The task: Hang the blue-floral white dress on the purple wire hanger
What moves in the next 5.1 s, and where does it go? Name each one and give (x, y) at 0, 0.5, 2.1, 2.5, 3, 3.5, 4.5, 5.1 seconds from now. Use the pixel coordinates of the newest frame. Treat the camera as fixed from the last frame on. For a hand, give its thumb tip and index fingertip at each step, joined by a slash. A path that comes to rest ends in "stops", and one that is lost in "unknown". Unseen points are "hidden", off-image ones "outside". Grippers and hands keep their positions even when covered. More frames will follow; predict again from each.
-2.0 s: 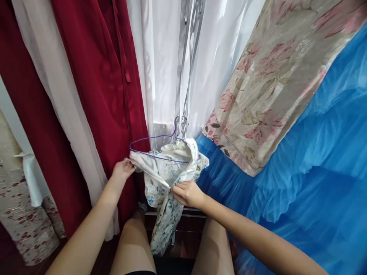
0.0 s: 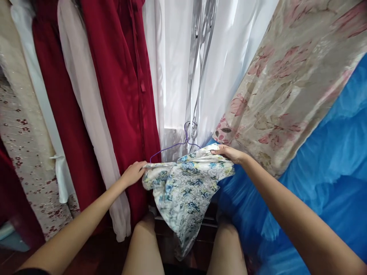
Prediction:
blue-floral white dress: (185, 191) (193, 195) (147, 209) (174, 217) (201, 194) (191, 194) (186, 197) (195, 196)
purple wire hanger: (185, 148) (185, 148) (149, 162) (174, 172) (210, 138) (198, 138) (199, 149) (199, 149)
left hand: (148, 167)/(150, 169) (161, 147)/(159, 147) (187, 142)/(184, 166) (214, 156)/(203, 175) unknown
right hand: (212, 153)/(212, 153) (218, 155)/(218, 159) (205, 176)/(199, 169) (228, 183)/(222, 197) (258, 164)/(249, 164) (241, 152)/(237, 154) (198, 220)/(200, 237) (200, 223)/(202, 238)

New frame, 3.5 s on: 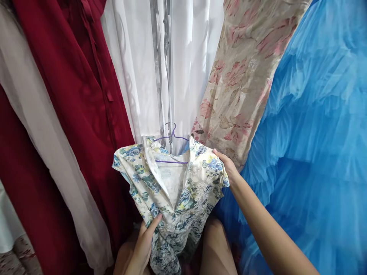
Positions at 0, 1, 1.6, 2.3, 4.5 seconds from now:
blue-floral white dress: (171, 200) (169, 204) (177, 201) (171, 194) (186, 247)
purple wire hanger: (171, 144) (172, 154) stops
left hand: (159, 212)/(156, 206) (171, 246)/(166, 238) (179, 235)/(177, 232) (182, 226)/(184, 231) (157, 249)/(159, 252)
right hand: (211, 151)/(208, 153) (181, 225)/(184, 242) (182, 228)/(186, 243) (179, 160)/(179, 168) (209, 243)/(207, 239)

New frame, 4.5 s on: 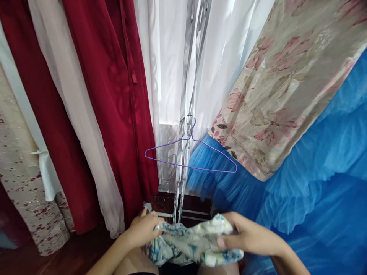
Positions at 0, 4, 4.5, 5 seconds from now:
blue-floral white dress: (192, 241) (178, 199) (181, 195) (181, 194)
left hand: (163, 232)/(164, 236) (165, 235)/(167, 225) (185, 234)/(184, 221) (168, 223)/(154, 210)
right hand: (221, 247)/(218, 242) (188, 217)/(193, 229) (192, 222)/(196, 234) (191, 223)/(198, 237)

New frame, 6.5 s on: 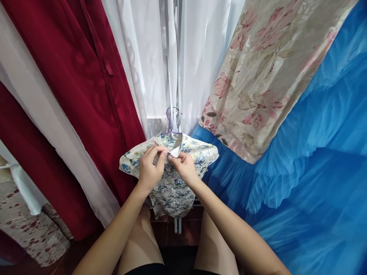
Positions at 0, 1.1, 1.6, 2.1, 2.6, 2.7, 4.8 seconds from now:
blue-floral white dress: (171, 180) (172, 188) (189, 239) (202, 216) (179, 193) (177, 191) (178, 194)
purple wire hanger: (170, 134) (170, 134) (170, 134) (170, 134) (170, 134) (170, 134) (187, 137)
right hand: (167, 157)/(174, 162) (175, 195)/(182, 202) (190, 226)/(187, 213) (224, 191)/(232, 196) (194, 144)/(196, 145) (194, 146)/(195, 147) (230, 153)/(228, 158)

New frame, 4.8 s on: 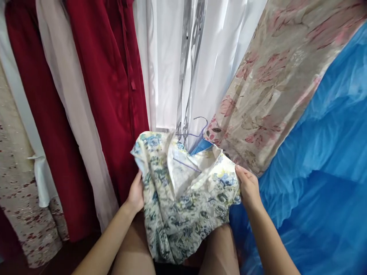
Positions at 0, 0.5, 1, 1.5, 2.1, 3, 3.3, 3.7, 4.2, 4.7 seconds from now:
blue-floral white dress: (182, 199) (179, 200) (175, 200) (184, 191) (181, 188) (185, 176) (188, 186) (203, 214) (192, 247) (212, 247)
purple wire hanger: (196, 147) (186, 148) (189, 148) stops
left hand: (143, 169)/(157, 170) (163, 210)/(160, 206) (163, 217)/(160, 210) (186, 226)/(185, 231) (184, 241)/(191, 242) (146, 137)/(147, 142) (143, 171)/(142, 174) (175, 197)/(177, 202) (180, 217)/(186, 208) unknown
right hand: (232, 166)/(230, 170) (231, 177)/(234, 173) (181, 211)/(182, 224) (184, 221)/(181, 233) (192, 150)/(189, 155) (192, 181)/(191, 187) (197, 194)/(194, 199) (217, 207)/(213, 207) (204, 233)/(191, 221) (220, 211)/(218, 205)

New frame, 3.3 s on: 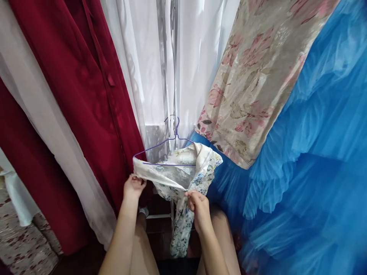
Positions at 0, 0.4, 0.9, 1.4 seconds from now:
blue-floral white dress: (182, 183) (199, 211) (188, 248) (208, 245)
left hand: (134, 173)/(134, 177) (169, 197)/(172, 201) (174, 218)/(181, 206) unknown
right hand: (191, 191)/(189, 197) (213, 201)/(209, 201) (199, 232)/(186, 220) (215, 207)/(212, 201)

